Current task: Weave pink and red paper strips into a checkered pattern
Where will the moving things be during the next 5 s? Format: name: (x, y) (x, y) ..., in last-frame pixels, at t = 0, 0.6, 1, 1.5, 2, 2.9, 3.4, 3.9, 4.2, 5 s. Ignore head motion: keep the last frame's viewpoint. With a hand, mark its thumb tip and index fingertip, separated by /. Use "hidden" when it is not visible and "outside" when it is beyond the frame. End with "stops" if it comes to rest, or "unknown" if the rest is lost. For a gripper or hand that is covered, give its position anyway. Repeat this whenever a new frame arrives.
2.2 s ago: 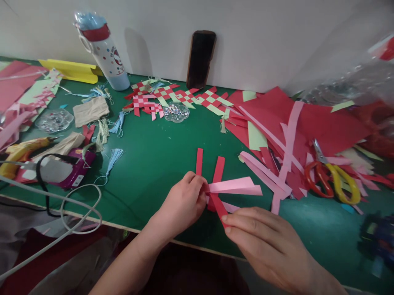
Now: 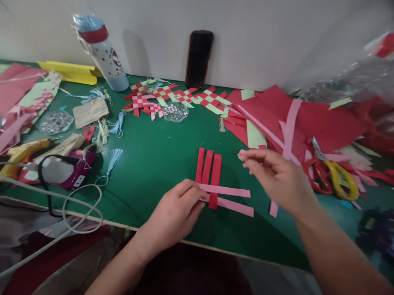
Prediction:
left hand: (199, 200)/(207, 200) (202, 190)/(207, 186) (202, 191)/(205, 187) (200, 188)/(203, 189) (194, 184)/(202, 187) (193, 183)/(200, 186) (195, 186)/(206, 183) (201, 200)/(205, 189) (200, 199)/(207, 194) (202, 195)/(210, 194)
right hand: (247, 162)/(242, 157) (213, 159)/(207, 149) (222, 161)/(217, 160) (227, 172)/(222, 173) (235, 178)/(229, 177) (241, 220)/(232, 217) (237, 207)/(226, 207) (211, 159)/(207, 157) (211, 159)/(204, 145) (209, 157)/(205, 154)

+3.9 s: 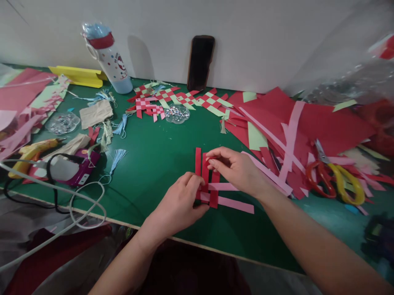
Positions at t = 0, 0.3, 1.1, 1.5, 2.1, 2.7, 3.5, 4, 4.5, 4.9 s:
red and pink paper strip weave: (211, 186) (211, 186) (211, 186) (210, 186) (210, 184) (205, 184) (212, 181) (204, 192) stops
left hand: (200, 200)/(204, 189) (200, 199)/(206, 194) (202, 196)/(209, 194) (200, 195)/(207, 193) (213, 208)/(218, 199) (203, 225)/(213, 206) (204, 212)/(206, 188) (197, 227)/(198, 200) (204, 223)/(201, 190) (205, 217)/(204, 188)
right hand: (211, 160)/(206, 158) (210, 159)/(204, 146) (208, 158)/(205, 155) (225, 178)/(222, 171) (228, 201)/(221, 198) (232, 207)/(222, 201) (229, 199)/(218, 188) (208, 178)/(199, 173) (203, 173)/(191, 172) (207, 171)/(192, 172)

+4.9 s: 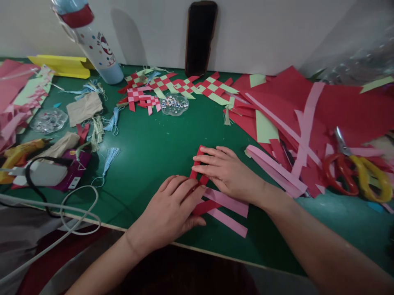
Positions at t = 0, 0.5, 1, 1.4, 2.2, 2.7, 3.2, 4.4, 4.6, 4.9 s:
red and pink paper strip weave: (209, 195) (211, 197) (208, 199) (205, 193) (200, 189) (205, 193) (206, 193) (199, 186) stops
left hand: (208, 222)/(206, 189) (217, 224)/(210, 194) (198, 220)/(200, 200) (200, 228)/(200, 200) (179, 210)/(199, 194) (180, 209)/(198, 195) (177, 210)/(201, 201) outside/(228, 226) (234, 293)/(229, 226) (230, 281)/(229, 226)
right hand: (209, 169)/(192, 170) (213, 170)/(192, 169) (209, 169)/(192, 166) (210, 216)/(205, 202) (195, 211)/(197, 188) (207, 210)/(216, 189) (233, 212)/(225, 197) (220, 190)/(219, 184) (218, 189)/(215, 178) (212, 180)/(203, 169)

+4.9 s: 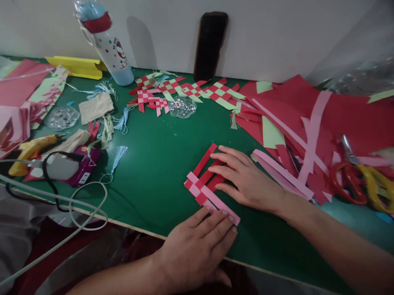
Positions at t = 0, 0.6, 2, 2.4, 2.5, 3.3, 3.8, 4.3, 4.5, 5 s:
red and pink paper strip weave: (204, 188) (201, 185) (205, 185) (207, 185) (206, 185) (208, 187) (208, 187) (208, 188) (208, 186) (213, 186)
left hand: (236, 285)/(235, 230) (232, 268)/(237, 228) (217, 242)/(225, 219) (201, 203)/(200, 179) (200, 202)/(200, 180) (197, 201)/(204, 186) (196, 201)/(204, 182) (210, 208)/(204, 180) (205, 200)/(204, 181) (204, 199)/(206, 182)
right hand: (218, 182)/(210, 171) (202, 195)/(189, 179) (215, 176)/(205, 160) (208, 185)/(199, 165) (208, 186)/(200, 165) (213, 180)/(202, 166) (212, 181)/(202, 166) (211, 181)/(202, 166) (213, 179)/(203, 164) (226, 240)/(211, 224)

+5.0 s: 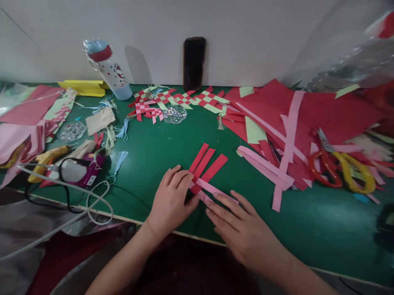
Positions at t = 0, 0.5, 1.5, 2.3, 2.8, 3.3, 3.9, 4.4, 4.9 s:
left hand: (195, 192)/(196, 176) (196, 189)/(195, 173) (196, 191)/(203, 173) (190, 229)/(196, 200) (197, 213)/(196, 200) (193, 196)/(196, 194) (193, 196)/(195, 185) stops
right hand: (216, 226)/(202, 213) (215, 227)/(203, 213) (215, 228)/(204, 213) (221, 232)/(207, 221) (225, 223)/(211, 215) (226, 197)/(226, 200) (225, 197)/(223, 193) (229, 195)/(223, 183) (222, 195)/(216, 183)

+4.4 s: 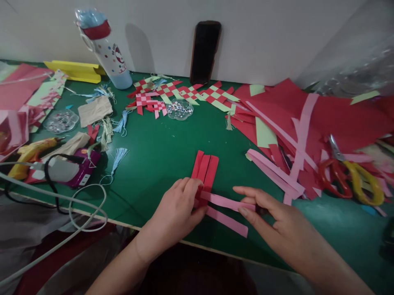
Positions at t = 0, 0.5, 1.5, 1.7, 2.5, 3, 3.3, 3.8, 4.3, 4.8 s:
red and pink paper strip weave: (208, 191) (207, 190) (207, 191) (204, 188) (203, 189) (202, 189) (202, 190) (201, 205) (200, 220) (202, 218)
left hand: (198, 203)/(203, 192) (201, 204)/(205, 191) (199, 206)/(203, 189) (185, 197)/(194, 195) (196, 217)/(201, 199) (202, 215)/(210, 203) (205, 217)/(210, 203) (199, 255)/(201, 224) (194, 242)/(203, 238) (200, 231)/(202, 228)
right hand: (241, 205)/(233, 190) (236, 206)/(227, 190) (249, 201)/(240, 183) (226, 217)/(212, 200) (218, 220)/(210, 202) (221, 216)/(211, 200) (218, 217)/(211, 199) (213, 252)/(208, 225) (238, 268)/(213, 255) (251, 244)/(239, 228)

